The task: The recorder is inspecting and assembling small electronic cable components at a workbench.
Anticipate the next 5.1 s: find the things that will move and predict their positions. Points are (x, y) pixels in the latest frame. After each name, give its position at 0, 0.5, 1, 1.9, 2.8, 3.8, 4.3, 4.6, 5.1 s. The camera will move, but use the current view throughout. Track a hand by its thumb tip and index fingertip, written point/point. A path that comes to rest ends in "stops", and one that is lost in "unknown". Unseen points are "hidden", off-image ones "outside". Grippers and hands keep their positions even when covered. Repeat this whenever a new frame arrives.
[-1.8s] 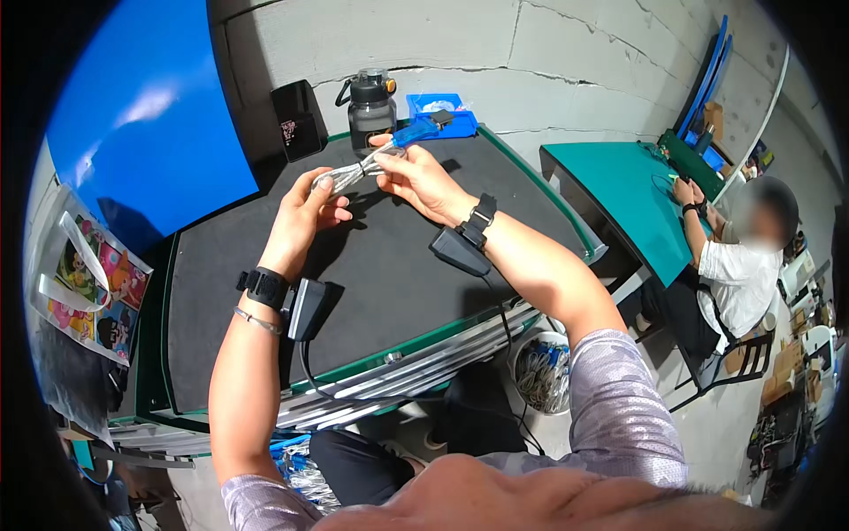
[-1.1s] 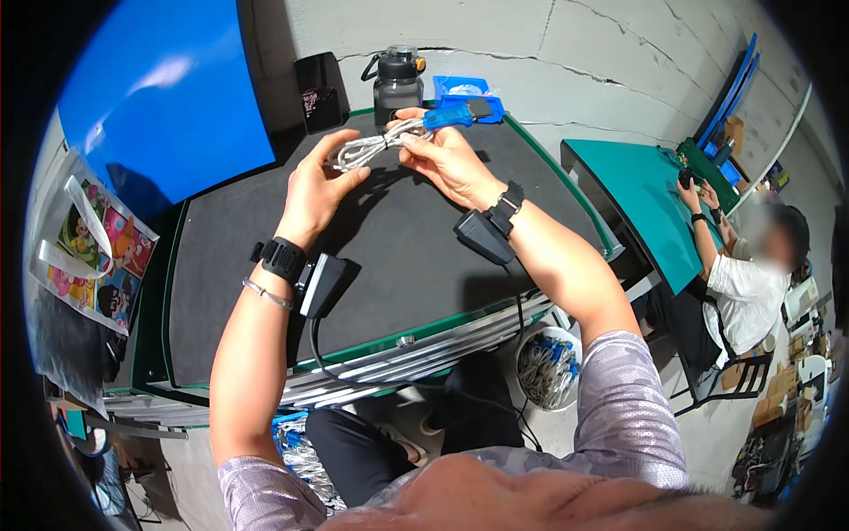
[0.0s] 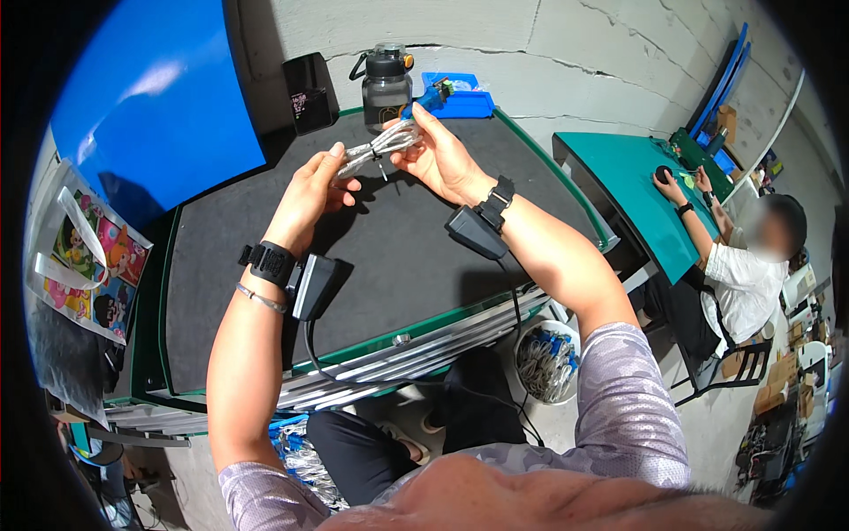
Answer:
coiled silver cable with blue plug: (375, 150) (374, 150) (377, 144) (375, 148) (371, 150) (371, 168) (365, 190) (339, 163) (340, 163)
left hand: (343, 146)/(353, 164) (340, 146)/(354, 172) (343, 144)/(359, 165) (341, 147)/(360, 165) (356, 178)/(347, 149) (371, 188)/(362, 188) (380, 194)/(368, 209) (352, 172)/(342, 184) (350, 179)/(338, 166)
right hand: (421, 105)/(389, 125) (418, 107)/(395, 125) (416, 108)/(395, 125) (417, 107)/(398, 125) (401, 126)/(381, 128) (402, 123)/(376, 138) (389, 139)/(364, 158) (437, 94)/(404, 115) (423, 106)/(413, 98)

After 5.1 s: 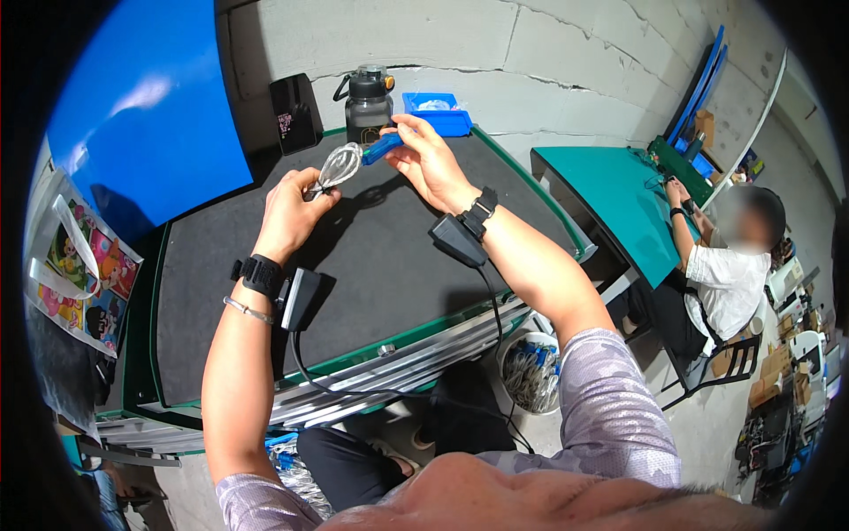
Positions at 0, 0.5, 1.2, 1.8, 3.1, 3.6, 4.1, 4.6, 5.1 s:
coiled silver cable with blue plug: (325, 182) (313, 188) (339, 183) (331, 176) (297, 159) (291, 165) (293, 168) (297, 171) (303, 178)
left hand: (334, 197)/(322, 185) (327, 200)/(320, 187) (346, 194)/(331, 196) (341, 188)/(330, 197) (305, 149)/(308, 181) (297, 158)/(296, 186) (296, 161)/(296, 188) (302, 165)/(300, 193) (312, 170)/(307, 200)
right hand: (403, 126)/(393, 118) (392, 138)/(380, 116) (400, 132)/(394, 140) (403, 125)/(392, 130) (410, 117)/(393, 124) (393, 125)/(382, 137) (387, 129)/(374, 140) (387, 131)/(377, 144) (386, 134)/(380, 149)

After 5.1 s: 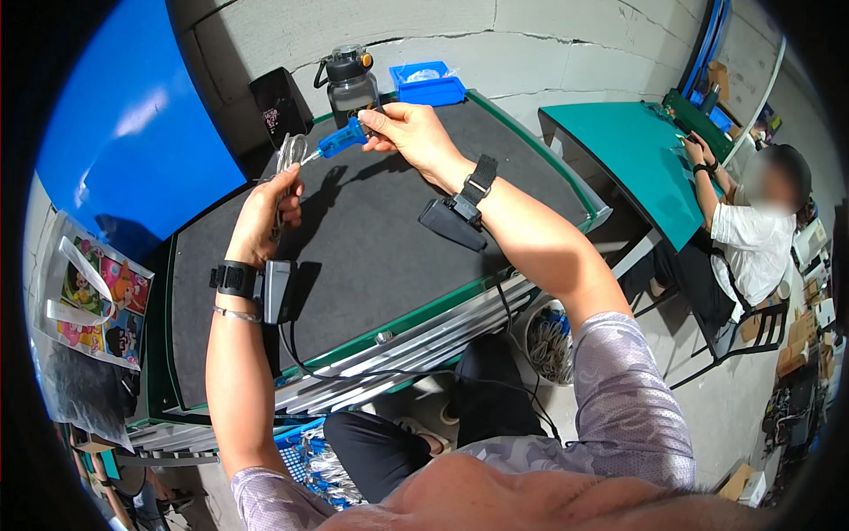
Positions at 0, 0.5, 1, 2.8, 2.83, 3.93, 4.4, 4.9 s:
coiled silver cable with blue plug: (287, 173) (291, 173) (301, 185) (317, 197) stops
left hand: (294, 163)/(295, 193) (297, 165)/(300, 196) (312, 168)/(318, 194) (331, 181)/(330, 212) stops
right hand: (363, 115)/(363, 130) (364, 114)/(366, 133) (366, 114)/(364, 135) (339, 189)/(367, 129) (340, 189)/(367, 130) (340, 188)/(368, 123) (341, 191)/(363, 130) (345, 143)/(353, 139)

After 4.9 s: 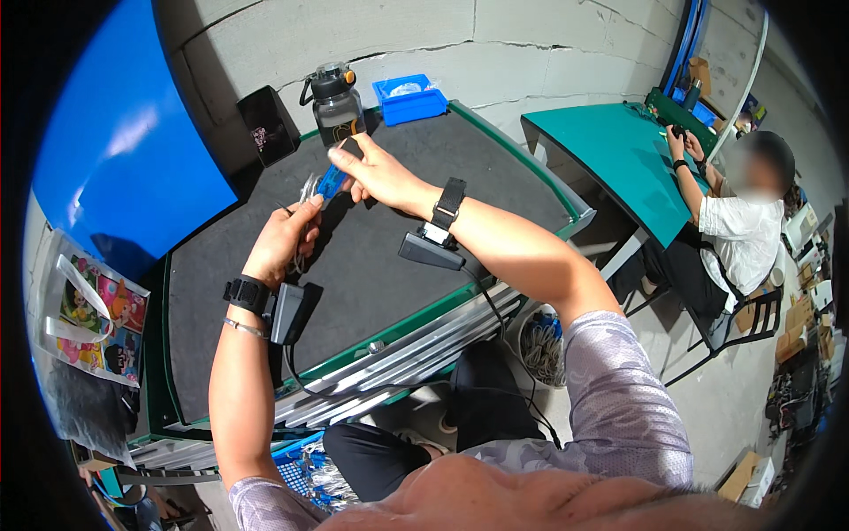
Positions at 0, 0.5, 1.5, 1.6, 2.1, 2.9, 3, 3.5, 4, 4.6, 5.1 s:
coiled silver cable with blue plug: (304, 208) (309, 211) (315, 202) (318, 208) (326, 214) (329, 216) (327, 216) (323, 208) (314, 212) (272, 211) outside
left hand: (319, 197)/(316, 222) (326, 197)/(321, 224) (340, 213)/(329, 206) (343, 218)/(331, 210) (348, 228)/(330, 208) (347, 234)/(325, 215) (348, 232)/(327, 213) (341, 226)/(332, 207) (330, 236)/(323, 223) (291, 229)/(274, 221) (245, 530)/outside
right hand: (332, 159)/(339, 155) (346, 141)/(348, 165) (364, 124)/(340, 136) (363, 126)/(337, 135) (373, 116)/(344, 154) (367, 123)/(347, 165) (366, 126)/(347, 166) (372, 115)/(367, 132) (609, 271)/(606, 267) (553, 351)/(558, 353) (567, 326)/(566, 336)

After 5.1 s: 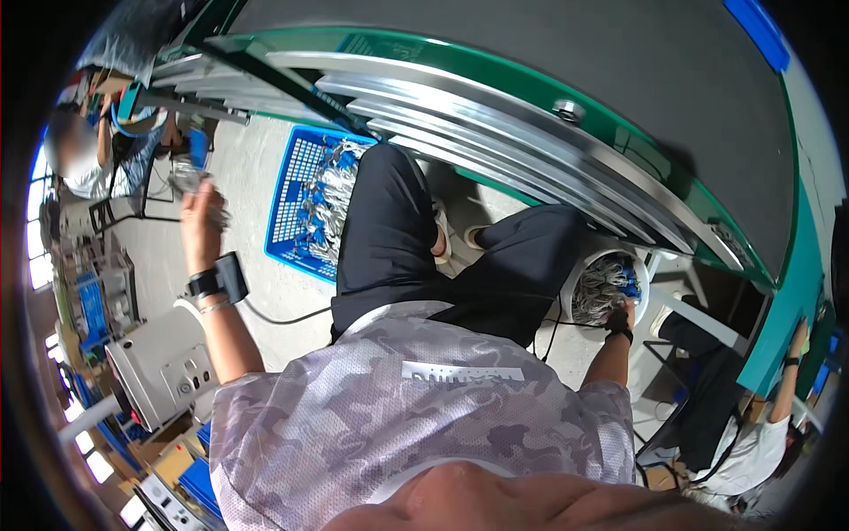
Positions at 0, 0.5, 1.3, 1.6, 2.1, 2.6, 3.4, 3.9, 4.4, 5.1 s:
coiled silver cable with blue plug: (199, 192) (300, 229) hidden hidden hidden hidden hidden hidden hidden hidden
coiled silver cable with blue plug: hidden (630, 318) (743, 367) hidden hidden outside outside outside outside outside
left hand: (208, 189)/(212, 193) (297, 224)/(302, 233) outside unknown
right hand: (630, 296)/(619, 299) (633, 315)/(630, 320) (730, 383)/(742, 350) unknown

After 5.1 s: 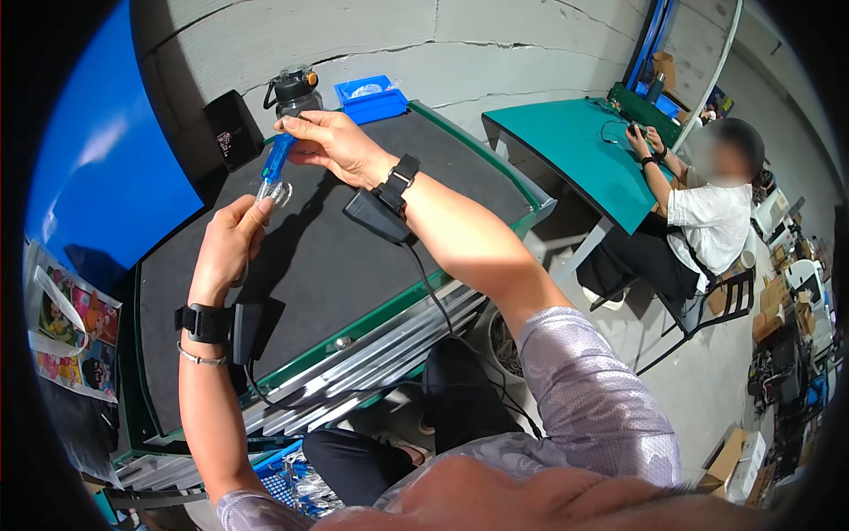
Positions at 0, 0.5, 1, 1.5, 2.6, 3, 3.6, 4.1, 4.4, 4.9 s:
coiled silver cable with blue plug: (263, 211) (262, 213) (253, 212) (252, 213) (254, 215) (253, 216) (256, 216) (256, 220) stops
small black and green adapter: (291, 125) (291, 129) (312, 108) (297, 124) (297, 128) (298, 130) (296, 131) (296, 133) (291, 143) (293, 144)
right hand: (289, 123)/(279, 132) (294, 122)/(281, 134) (318, 104)/(299, 104) (301, 130)/(282, 124) (300, 138)/(281, 129) (298, 141)/(280, 132) (297, 137)/(277, 133) (298, 142)/(278, 135) (292, 154)/(274, 146) (293, 156)/(276, 148)

